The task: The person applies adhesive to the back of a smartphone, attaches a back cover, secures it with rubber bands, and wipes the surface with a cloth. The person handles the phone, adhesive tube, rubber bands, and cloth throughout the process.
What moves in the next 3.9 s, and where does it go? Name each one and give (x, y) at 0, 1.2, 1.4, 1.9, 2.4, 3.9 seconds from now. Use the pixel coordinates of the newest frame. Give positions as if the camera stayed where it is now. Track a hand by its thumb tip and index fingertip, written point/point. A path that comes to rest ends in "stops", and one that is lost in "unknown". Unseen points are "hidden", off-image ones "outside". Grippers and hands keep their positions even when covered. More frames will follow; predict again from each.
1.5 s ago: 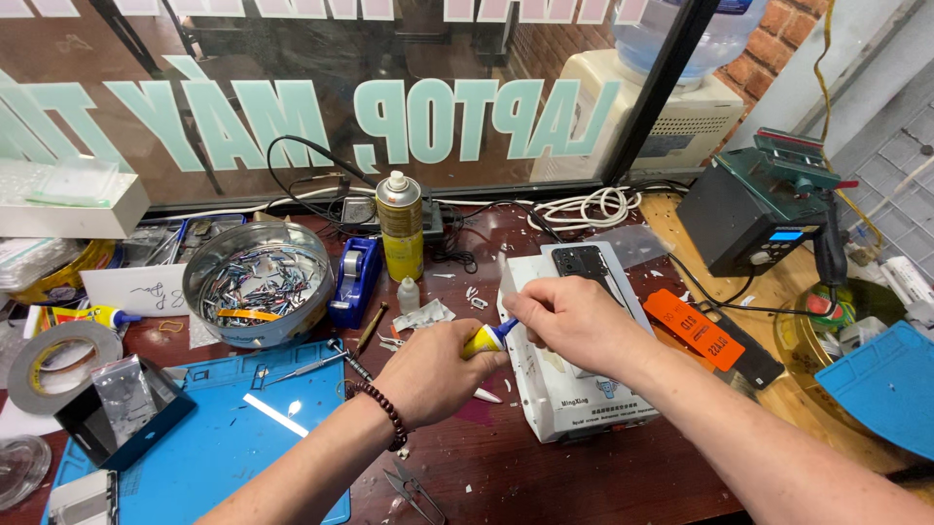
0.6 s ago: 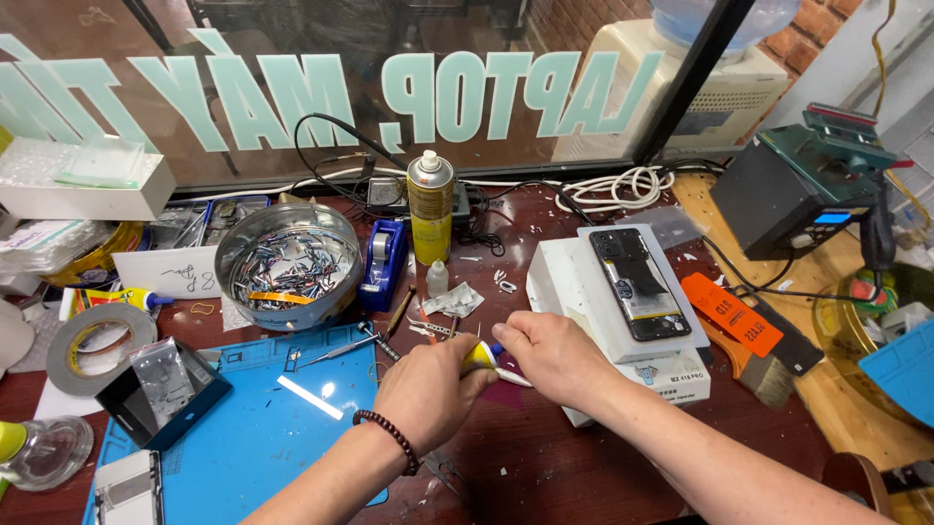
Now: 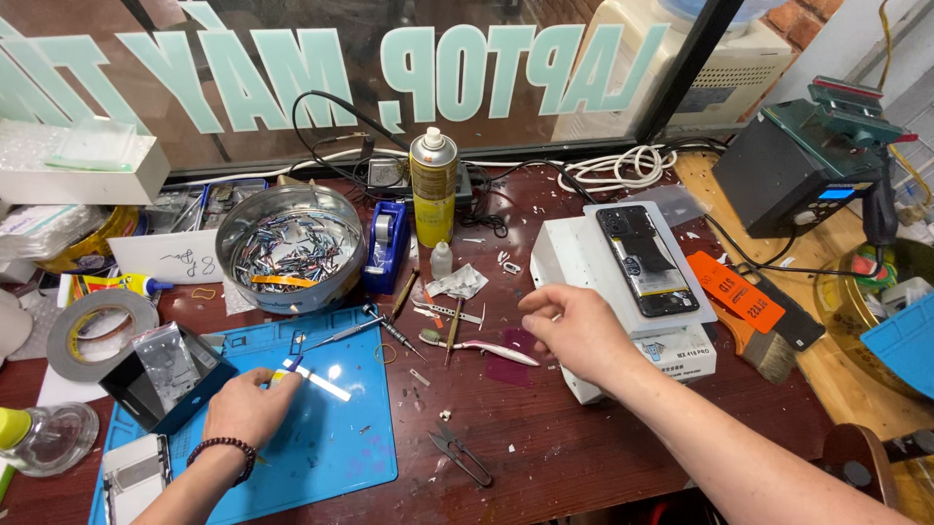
yellow adhesive tube: (282, 376) hidden hidden (376, 404) (376, 404) hidden
black phone back cover: (785, 314) (785, 314) (785, 314) (785, 314) (761, 314) (639, 246)
left hand: (298, 377)/(275, 383) (358, 361)/(347, 350) (471, 310)/(467, 312) (586, 269)/(583, 277) (656, 254)/(651, 261) (581, 215)/(575, 212)
right hand: (525, 319)/(522, 312) (552, 304)/(547, 313) (549, 295)/(542, 302) (693, 251)/(691, 241) (777, 324)/(783, 315) (631, 294)/(661, 264)

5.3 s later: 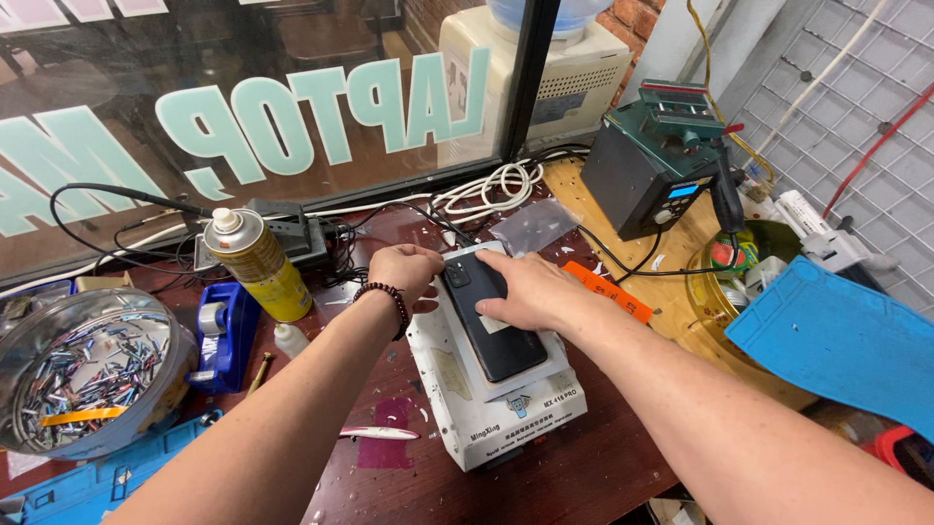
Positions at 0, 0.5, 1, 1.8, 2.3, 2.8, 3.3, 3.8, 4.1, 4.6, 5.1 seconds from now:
black smartphone: (492, 315) (492, 315) (484, 303) (499, 270) (496, 248) (487, 287) (485, 292) (493, 323) (478, 331) (485, 373) (308, 461)
black phone back cover: (492, 315) (491, 312) (484, 303) (499, 270) (494, 250) (485, 293) (484, 296) (495, 329) (474, 335) hidden hidden
left hand: (443, 262)/(441, 263) (444, 268)/(442, 266) (453, 263)/(435, 259) (453, 223)/(453, 224) (458, 238)/(477, 228) (432, 238)/(468, 234) (439, 244)/(466, 239) (451, 279)/(480, 249) (463, 284)/(480, 266) (468, 296)/(496, 338) (321, 400)/(330, 390)
right hand: (484, 310)/(485, 251) (499, 332)/(518, 262) (482, 376)/(513, 286) (545, 276)/(518, 290) (530, 279)/(521, 286) (506, 309)/(488, 236) (509, 316)/(483, 227) (471, 274)/(482, 262) (488, 254)/(479, 236) (520, 307)/(498, 300) (333, 372)/(318, 361)

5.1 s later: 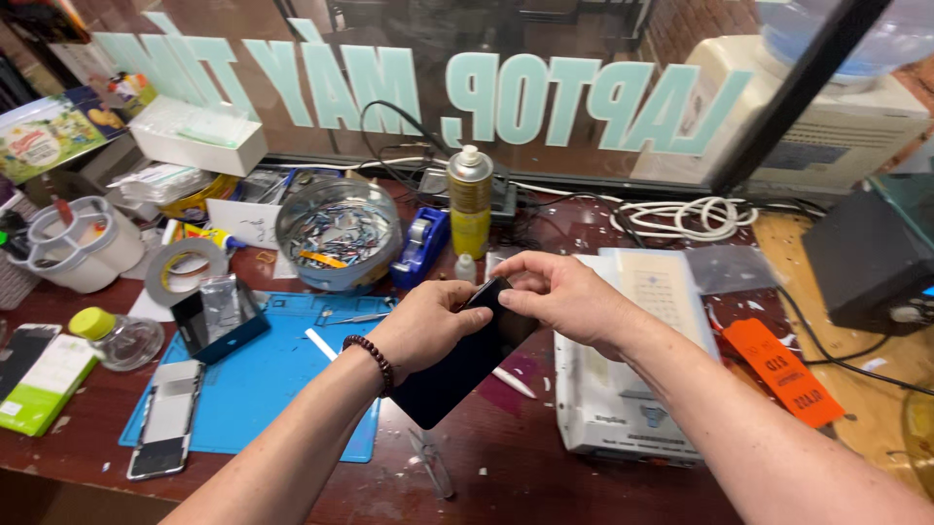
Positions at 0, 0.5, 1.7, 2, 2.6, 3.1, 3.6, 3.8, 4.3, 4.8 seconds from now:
black smartphone: (464, 354) (246, 350) (225, 330) (293, 295) (634, 313) (650, 326) (696, 341) stops
SIM card tray: hidden hidden hidden (420, 295) (710, 294) (758, 300) (743, 289) (742, 283) (758, 275) (758, 254)
left hand: (489, 315)/(493, 314) (289, 322)/(294, 318) (275, 304)/(284, 301) (351, 271)/(356, 276) (637, 292)/(633, 273) (650, 307)/(643, 284) (737, 282)/(742, 288) (733, 293)/(735, 295) (745, 285)/(744, 288) (747, 258)/(745, 263)
right hand: (506, 299)/(495, 286) (356, 311)/(366, 308) (335, 315)/(350, 319) (415, 299)/(421, 302) (727, 286)/(733, 288) (767, 309)/(768, 307) (750, 298)/(746, 298) (747, 295)/(747, 293) (759, 285)/(756, 283) (776, 272)/(763, 264)

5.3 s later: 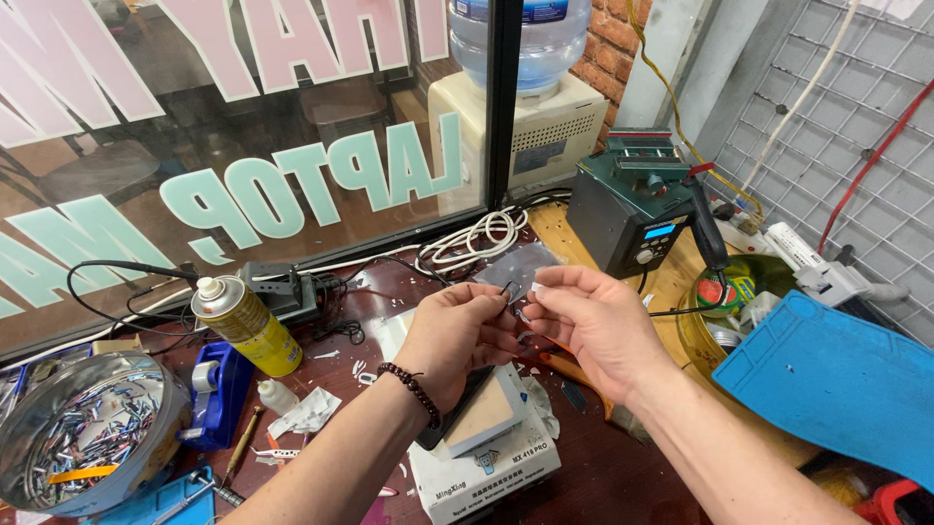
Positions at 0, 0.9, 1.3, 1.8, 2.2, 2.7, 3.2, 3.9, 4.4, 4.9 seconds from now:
black smartphone: (458, 404) (458, 404) (458, 404) (458, 404) (458, 404) (458, 404) (458, 404) (459, 369) (460, 353) (455, 360)
SIM card tray: (509, 292) (508, 305) (514, 312) (513, 322) (500, 317) (475, 314) (495, 308) (518, 294) (515, 288) (484, 315)
left hand: (497, 298)/(502, 300) (500, 314)/(502, 313) (513, 322)/(513, 322) (517, 335)/(513, 336) (496, 323)/(503, 324) (474, 322)/(477, 321) (477, 333)/(480, 328) (480, 375)/(431, 344) (452, 360)/(447, 344) (450, 363)/(445, 348)
right hand: (547, 287)/(538, 276) (545, 295)/(542, 293) (529, 306)/(530, 304) (521, 318)/(524, 311) (509, 324)/(511, 314) (482, 324)/(479, 311) (498, 317)/(498, 303) (519, 311)/(521, 286) (517, 302)/(521, 278) (489, 323)/(486, 302)

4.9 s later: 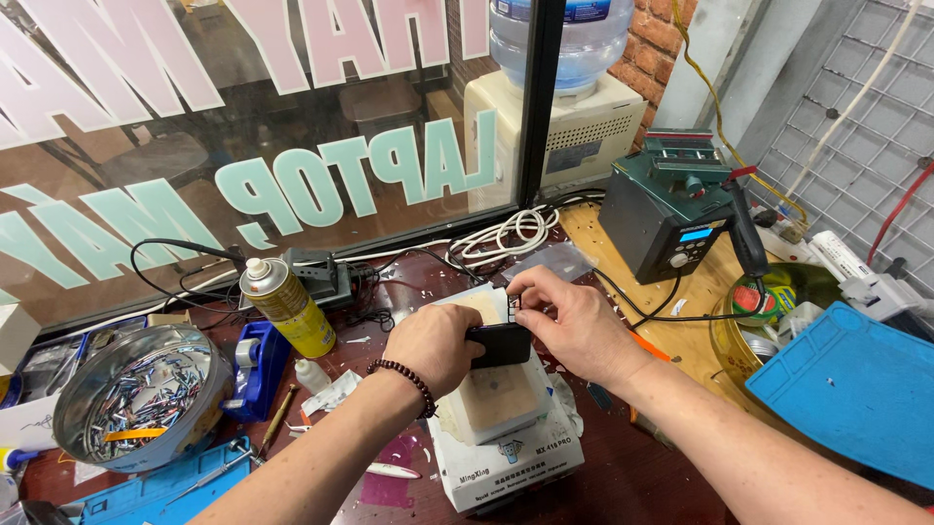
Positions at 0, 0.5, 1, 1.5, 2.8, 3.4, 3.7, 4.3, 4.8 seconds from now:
black smartphone: (485, 347) (484, 346) (489, 345) (502, 334) (496, 361) (486, 377) (421, 363) (173, 405) outside
black phone back cover: hidden hidden hidden hidden (493, 359) (484, 372) (426, 358) (220, 390) (30, 420)
left hand: (478, 352)/(474, 338) (476, 350)/(474, 338) (478, 350)/(475, 338) (481, 348)/(469, 347) (446, 280)/(468, 294) (416, 305)/(448, 321) (423, 414)/(434, 400) (140, 447)/(176, 440) outside
right hand: (518, 314)/(516, 293) (516, 315)/(512, 297) (518, 335)/(515, 313) (524, 339)/(523, 315) (511, 284)/(500, 303) (472, 277)/(459, 300) (448, 272)/(439, 284) (286, 309)/(275, 317) (111, 326)/(62, 344)

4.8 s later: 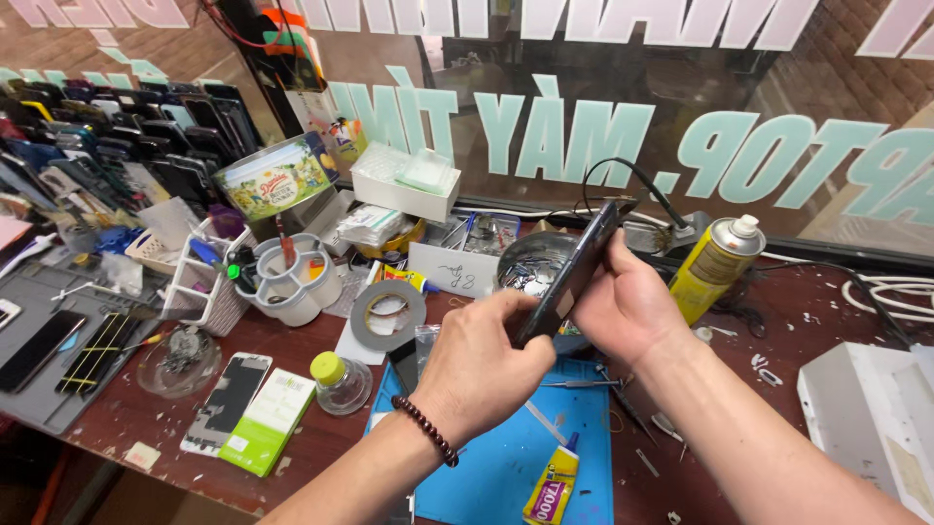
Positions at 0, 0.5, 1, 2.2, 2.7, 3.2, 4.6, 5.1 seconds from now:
black smartphone: (569, 274) (368, 283) outside outside outside outside outside outside
black phone back cover: (574, 280) (368, 283) outside outside outside outside outside outside
left hand: (548, 331)/(535, 295) (341, 290)/(360, 288) outside outside outside outside outside outside
right hand: (619, 226)/(578, 224) (403, 204)/(382, 218) (1, 265)/outside outside outside outside outside outside

